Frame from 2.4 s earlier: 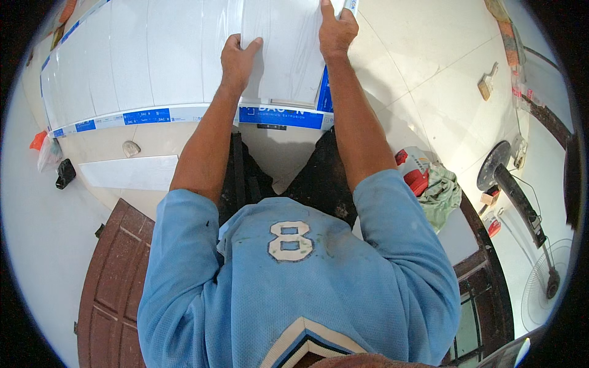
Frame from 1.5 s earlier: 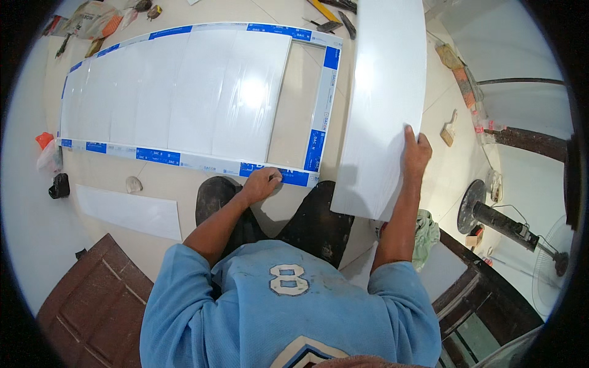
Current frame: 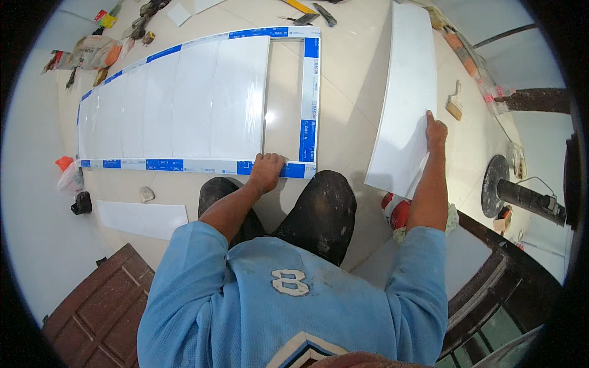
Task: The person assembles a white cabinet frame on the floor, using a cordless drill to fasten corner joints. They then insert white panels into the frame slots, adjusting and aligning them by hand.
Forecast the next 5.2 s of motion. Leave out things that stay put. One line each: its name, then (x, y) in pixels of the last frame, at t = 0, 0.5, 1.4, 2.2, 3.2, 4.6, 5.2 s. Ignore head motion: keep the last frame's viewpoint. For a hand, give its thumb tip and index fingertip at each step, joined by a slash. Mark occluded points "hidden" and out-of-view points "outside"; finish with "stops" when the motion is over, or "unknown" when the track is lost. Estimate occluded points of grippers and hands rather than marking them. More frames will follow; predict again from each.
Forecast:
long white panel: (410, 101) (393, 91) (325, 44) stops
white frame with blue tape: (189, 101) (168, 112) (144, 143) (108, 142) (177, 111) stops
short white panel: (242, 97) (242, 97) (226, 112) (197, 116) (218, 92) stops
left hand: (276, 169)/(279, 162) (278, 175)/(279, 165) (218, 174)/(211, 165) (233, 220)/(221, 203) (212, 199)/(208, 183) (156, 312)/(161, 311) (40, 239)/(44, 241)
right hand: (427, 110)/(431, 125) (408, 110)/(409, 126) (312, 142)/(319, 129) (208, 95)/(220, 96) (225, 239)/(229, 211) (119, 142)/(124, 141) (77, 155)/(80, 157)

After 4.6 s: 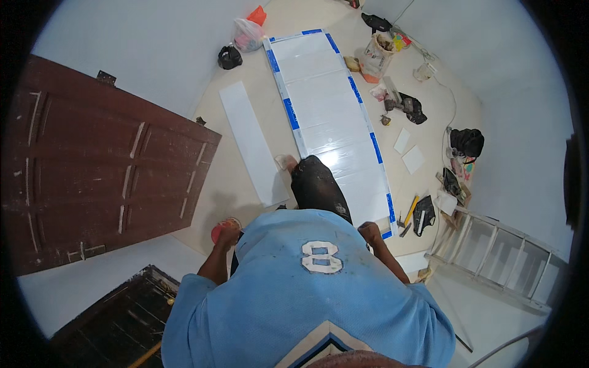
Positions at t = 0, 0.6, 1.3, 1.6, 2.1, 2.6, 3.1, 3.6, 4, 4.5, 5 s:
cordless drill: (393, 102) (393, 102) (393, 102) (393, 102) (393, 102) (393, 102) (393, 102) (393, 102) (394, 100) (406, 110) (317, 154)
left hand: (245, 230)/(242, 229) (227, 69)/(225, 74) (235, 51)/(232, 55) (249, 16)/(245, 19) (247, 31)/(246, 29) (286, 30)/(281, 31) (351, 41)/(344, 40) (382, 88)/(382, 87) (384, 106)/(383, 97) (399, 105)/(396, 103) (331, 131)/(334, 137)
right hand: (357, 228)/(357, 230) (326, 139)/(326, 145) (305, 146)/(307, 149) (292, 114)/(288, 117) (276, 110)/(274, 113) (286, 123)/(283, 123) (275, 178)/(272, 177) (278, 114)/(275, 112) (311, 98)/(305, 95) (299, 93)/(293, 94) (329, 144)/(338, 166)

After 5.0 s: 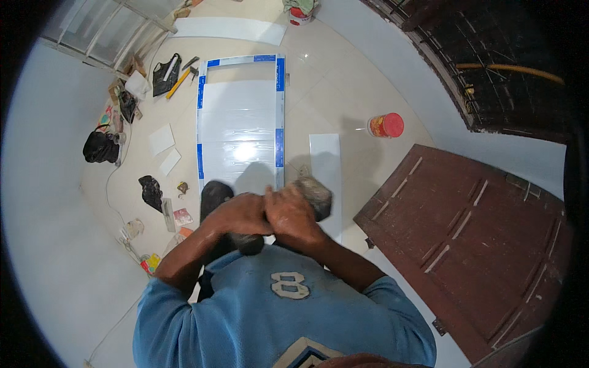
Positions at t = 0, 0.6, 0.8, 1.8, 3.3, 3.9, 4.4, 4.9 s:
cordless drill: (293, 210) (386, 71) (373, 35) (310, 69) stops
left hand: (267, 228)/(261, 214) (306, 131)/(295, 129) (307, 125)/(299, 128) (282, 79)/(268, 80) stops
right hand: (272, 212)/(268, 183) (379, 93)/(380, 87) (370, 53)/(370, 56) (303, 67)/(302, 68) stops

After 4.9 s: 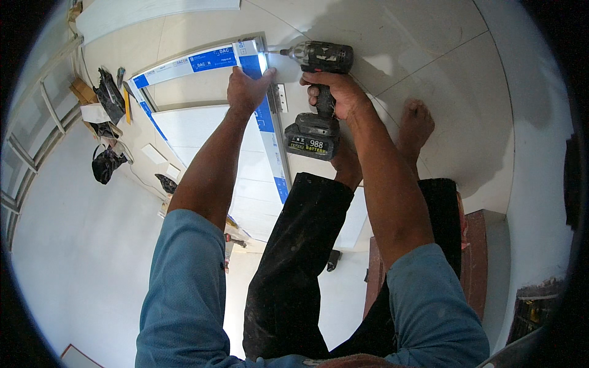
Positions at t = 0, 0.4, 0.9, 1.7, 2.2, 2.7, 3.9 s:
right hand: (305, 77)/(306, 73) (308, 77)/(311, 73) (313, 74)/(312, 70) (298, 68)/(298, 63) (298, 70)/(298, 64) (298, 66)/(299, 63) (302, 68)/(303, 64)

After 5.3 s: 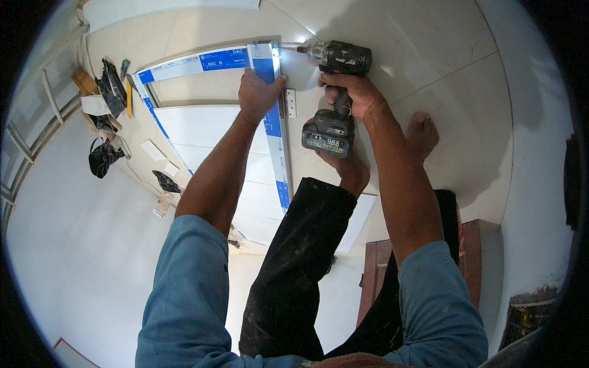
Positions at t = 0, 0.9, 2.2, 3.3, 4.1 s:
white frame with blue tape: (250, 166) (255, 166) (236, 170) (246, 156) (248, 163)
cordless drill: (339, 92) (337, 92) (310, 44) (215, 147) (215, 147)
short white panel: (201, 123) (201, 123) (201, 123) (213, 128) (189, 61)
left hand: (284, 80)/(257, 78) (290, 80)/(263, 75) (318, 124)/(292, 117) (315, 140)/(280, 139) (316, 143)/(276, 140)
right hand: (323, 77)/(322, 73) (324, 76)/(322, 71) (379, 29)/outside (234, 92)/(240, 77) (203, 14)/(211, 11)

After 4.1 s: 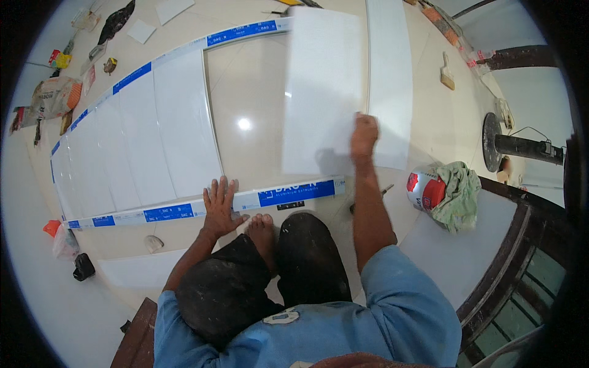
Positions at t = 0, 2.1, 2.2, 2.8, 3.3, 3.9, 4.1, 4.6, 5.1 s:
white frame with blue tape: (179, 133) (179, 133) (179, 133) (178, 117) (180, 109) (181, 98) (181, 97) (186, 97) (189, 104)
cordless drill: (357, 206) hidden hidden outside outside outside outside outside outside
short white panel: (322, 92) (419, 108) stops
left hand: (248, 215)/(236, 179) (229, 157)/(219, 133) (236, 137)/(228, 116) (283, 40)/(280, 29) (276, 45)/(280, 34) (277, 47)/(281, 35) (277, 47)/(279, 36) (278, 43)/(279, 32) (314, 122)/(290, 108)
right hand: (364, 115)/(362, 118) (463, 31)/(452, 23) (460, 16)/(446, 7) (329, 4)/(328, 6) outside/(318, 2) (322, 7)/(319, 10) (321, 4)/(318, 8) outside (340, 11)/outside

